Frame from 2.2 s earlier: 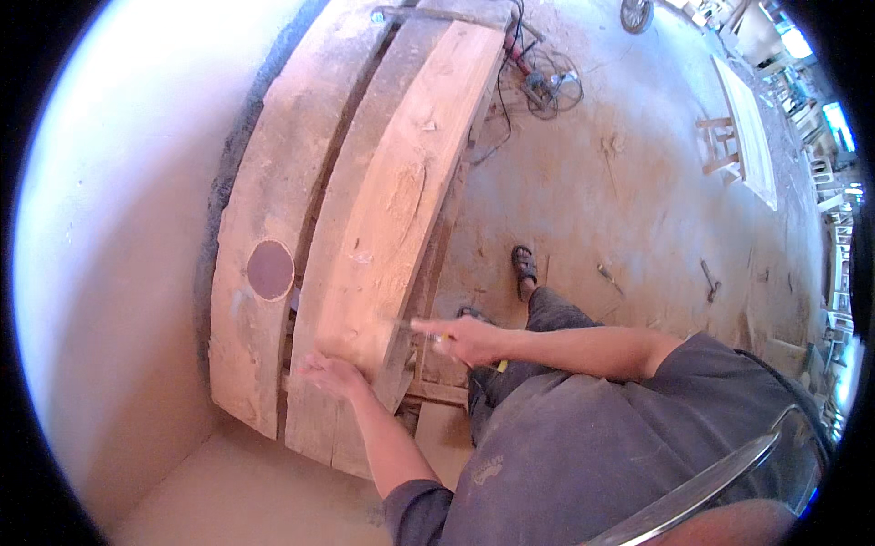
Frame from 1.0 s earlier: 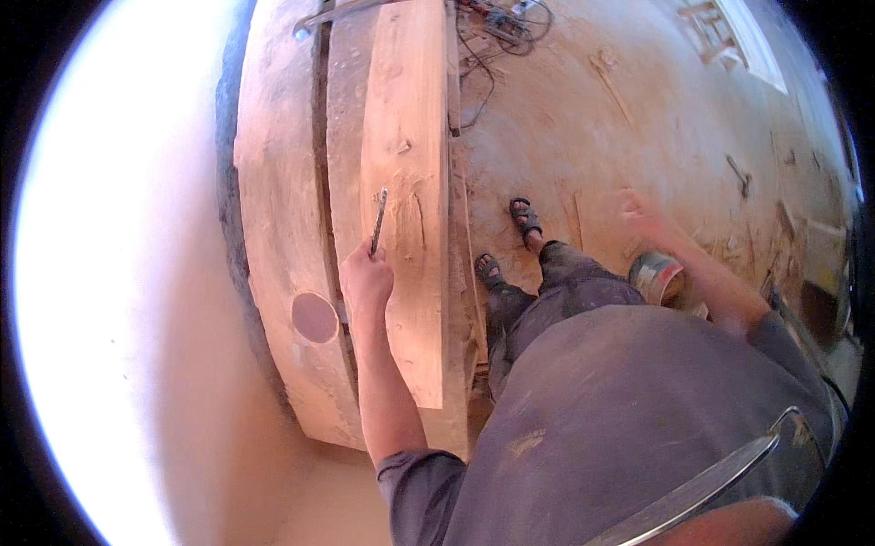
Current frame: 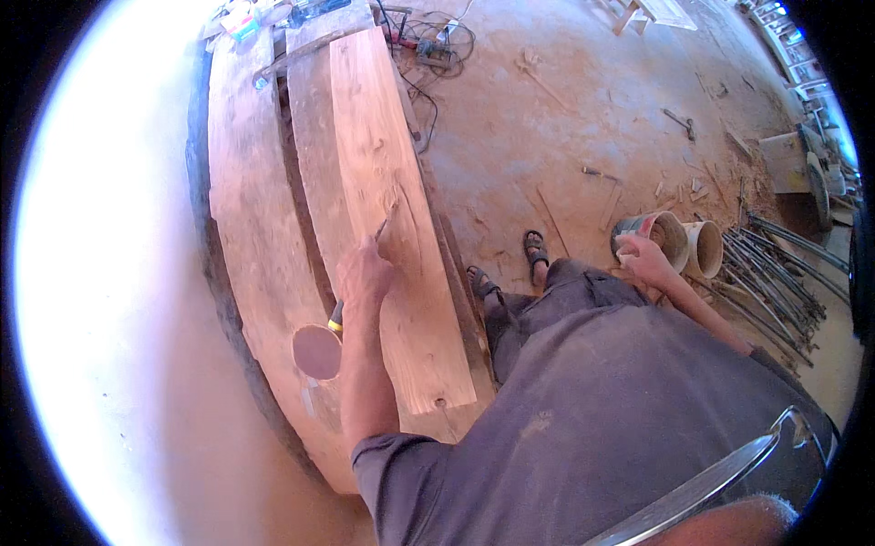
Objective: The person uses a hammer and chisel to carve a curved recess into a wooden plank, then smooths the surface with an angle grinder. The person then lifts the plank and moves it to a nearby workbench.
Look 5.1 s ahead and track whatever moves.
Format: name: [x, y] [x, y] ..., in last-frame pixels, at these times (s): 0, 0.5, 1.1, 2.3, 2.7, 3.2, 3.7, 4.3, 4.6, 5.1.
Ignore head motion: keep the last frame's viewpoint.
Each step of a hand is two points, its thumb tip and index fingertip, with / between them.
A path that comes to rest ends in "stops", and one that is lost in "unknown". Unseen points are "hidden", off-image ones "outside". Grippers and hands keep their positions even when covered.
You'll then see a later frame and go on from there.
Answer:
chisel with yellow and black handle: [369, 253] [375, 306] [381, 285] [448, 323] [462, 202] [455, 209] [461, 94] [442, 228] [509, 110] [598, 141]
left hand: [373, 258]/[369, 254] [386, 298]/[383, 282] [385, 293]/[387, 262] [436, 294]/[420, 281] [465, 224]/[452, 219] [494, 337]/[488, 327] [504, 385]/[494, 375] [524, 397]/[517, 391] [512, 358]/[494, 355] [412, 173]/[372, 172]
right hand: [625, 259]/[618, 242] [605, 258]/[599, 242] [609, 265]/[605, 250] [521, 272]/[505, 249] [491, 228]/[469, 190] [491, 244]/[454, 216] [470, 122]/[459, 97] [471, 231]/[450, 216] [518, 129]/[513, 126] [601, 145]/[601, 145]

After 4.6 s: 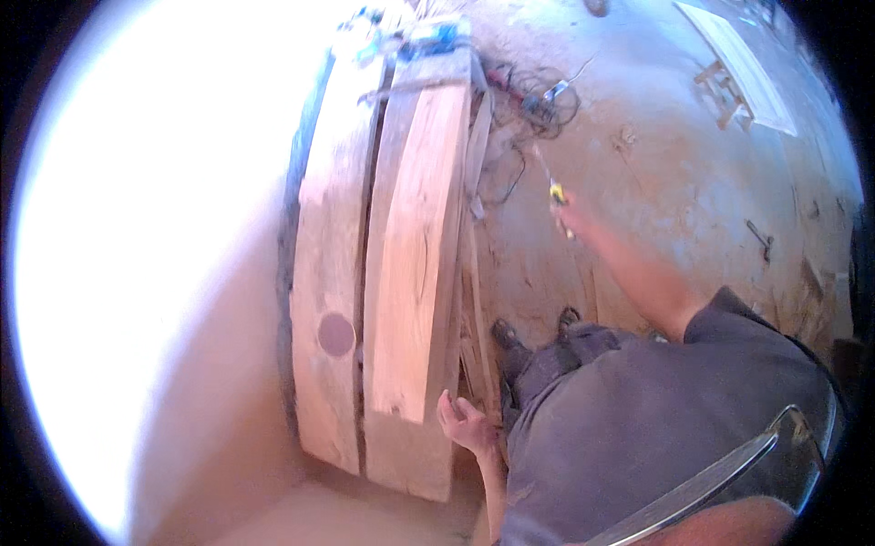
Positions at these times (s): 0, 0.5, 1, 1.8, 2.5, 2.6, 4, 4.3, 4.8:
chisel with yellow and black handle: [556, 192] [651, 240] hidden hidden hidden hidden [637, 217] stops
angle grinder with orange disc: [424, 49] [424, 49] [424, 49] [414, 56] [471, 87] [472, 94] [441, 284] stops
left hand: [459, 401]/[447, 392] [445, 228]/[415, 218] [450, 147]/[428, 136] [431, 163]/[418, 158] [504, 103]/[511, 107] [504, 107]/[513, 110] [446, 310]/[464, 273] [438, 328]/[463, 289] [461, 289]/[465, 278]
right hand: [553, 213]/[551, 209] [646, 246]/[647, 246] [630, 213]/[635, 213] [444, 65]/[438, 54] [529, 115]/[519, 126] [532, 121]/[521, 133] [513, 304]/[491, 289] [507, 314]/[490, 308] [512, 308]/[491, 288]

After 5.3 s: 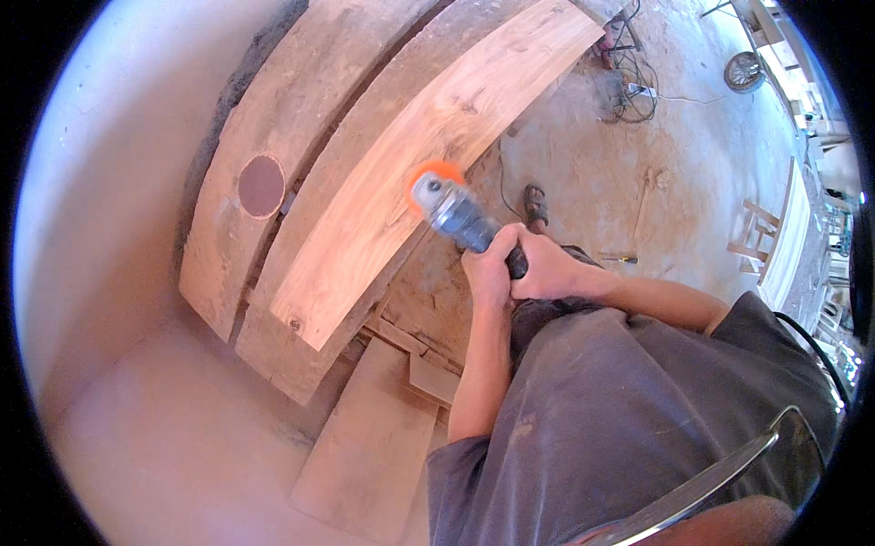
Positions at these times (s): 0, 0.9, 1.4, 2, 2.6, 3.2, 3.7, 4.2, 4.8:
angle grinder with orange disc: [465, 221] [467, 214] [452, 235] [454, 239] [453, 229] [465, 219] [452, 235] [461, 222] [443, 252]
left hand: [505, 233]/[507, 232] [511, 224]/[511, 227] [503, 230]/[504, 235] [508, 232]/[505, 235] [502, 232]/[502, 237] [507, 231]/[504, 233] [501, 233]/[498, 233] [504, 231]/[503, 235] [491, 245]/[490, 246]
right hand: [507, 287]/[504, 246] [511, 278]/[513, 239] [505, 288]/[505, 248] [505, 293]/[504, 251] [500, 287]/[503, 245] [502, 284]/[504, 241] [504, 288]/[504, 243] [500, 289]/[500, 244] [497, 300]/[490, 259]

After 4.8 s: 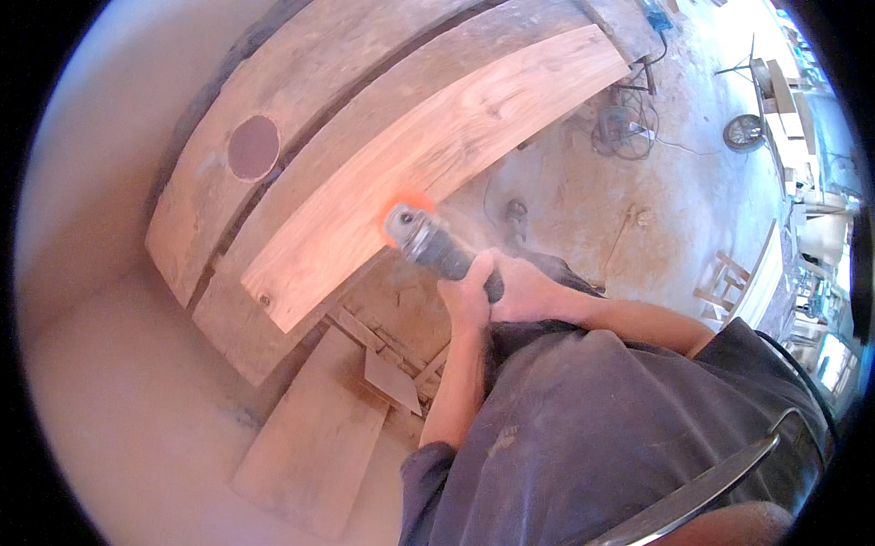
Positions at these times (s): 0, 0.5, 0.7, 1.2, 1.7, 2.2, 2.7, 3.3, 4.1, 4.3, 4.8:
angle grinder with orange disc: [439, 250] [434, 250] [483, 205] [478, 205] [448, 232] [461, 222] [432, 245] [430, 246] [509, 185] [466, 200] [448, 202]
left hand: [490, 252]/[487, 253] [485, 252]/[481, 251] [520, 225]/[515, 227] [519, 230]/[515, 233] [501, 235]/[496, 239] [512, 234]/[510, 237] [484, 246]/[483, 247] [480, 249]/[477, 252] [547, 211]/[540, 216] [516, 216]/[511, 222] [496, 209]/[492, 213]
right hand: [486, 307]/[484, 265] [483, 306]/[485, 266] [505, 280]/[511, 238] [500, 282]/[507, 242] [495, 293]/[497, 252] [500, 286]/[505, 248] [482, 298]/[485, 260] [479, 300]/[483, 262] [518, 262]/[528, 225] [500, 272]/[507, 233] [488, 266]/[492, 226]

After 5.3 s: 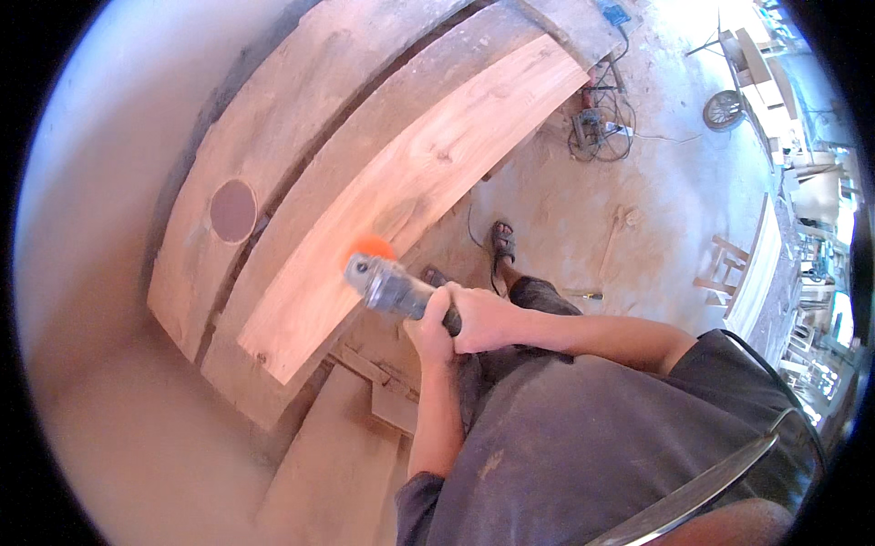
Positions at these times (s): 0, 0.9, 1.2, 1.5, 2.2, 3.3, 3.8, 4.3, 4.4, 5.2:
angle grinder with orange disc: [398, 293] [421, 271] [420, 286] [485, 221] [525, 159] [661, 100] [646, 85] [648, 80] [649, 83] [621, 56]
left hand: [443, 288]/[445, 291] [476, 272]/[473, 278] [471, 283]/[469, 287] [528, 241]/[524, 249] [521, 156]/[543, 167] [528, 158]/[509, 127] [509, 245]/[485, 223] [411, 289]/[380, 288] [415, 286]/[385, 285] [532, 352]/[512, 354]
right hand: [451, 340]/[450, 299] [473, 327]/[474, 285] [474, 334]/[476, 293] [507, 294]/[515, 256] [534, 226]/[532, 198] [666, 137]/[643, 126] [653, 107]/[628, 91] [663, 106]/[637, 90] [665, 105]/[639, 90] [623, 94]/[611, 78]

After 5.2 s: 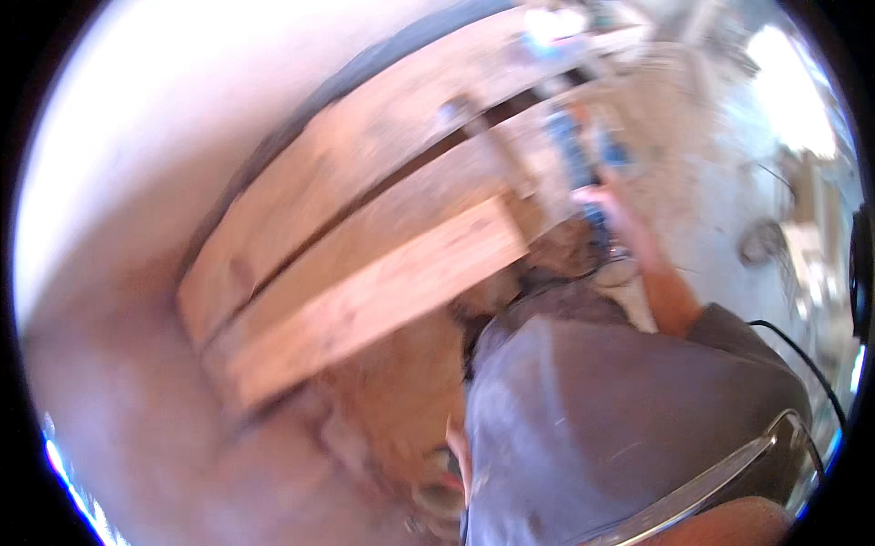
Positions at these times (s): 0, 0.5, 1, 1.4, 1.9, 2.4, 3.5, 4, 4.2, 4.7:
light wooden plank: [376, 300] [376, 300] [376, 300] [376, 305] [386, 316] [409, 267] [379, 285] [397, 289] [384, 286] [400, 284]
left hand: [465, 409]/[450, 404] [493, 427]/[478, 424] [502, 431]/[489, 431] [364, 351]/[341, 345] [277, 350]/[265, 346] [260, 344]/[249, 341] [268, 336]/[269, 335] [288, 380]/[290, 379] [289, 379]/[290, 381] [306, 363]/[317, 366]
right hand: [582, 195]/[582, 176] [612, 175]/[589, 153] [597, 190]/[590, 164] [545, 200]/[548, 194] [533, 204]/[558, 185] [369, 352]/[369, 323] [303, 351]/[351, 343] [329, 380]/[375, 368] [324, 379]/[370, 369] [324, 381]/[373, 375]

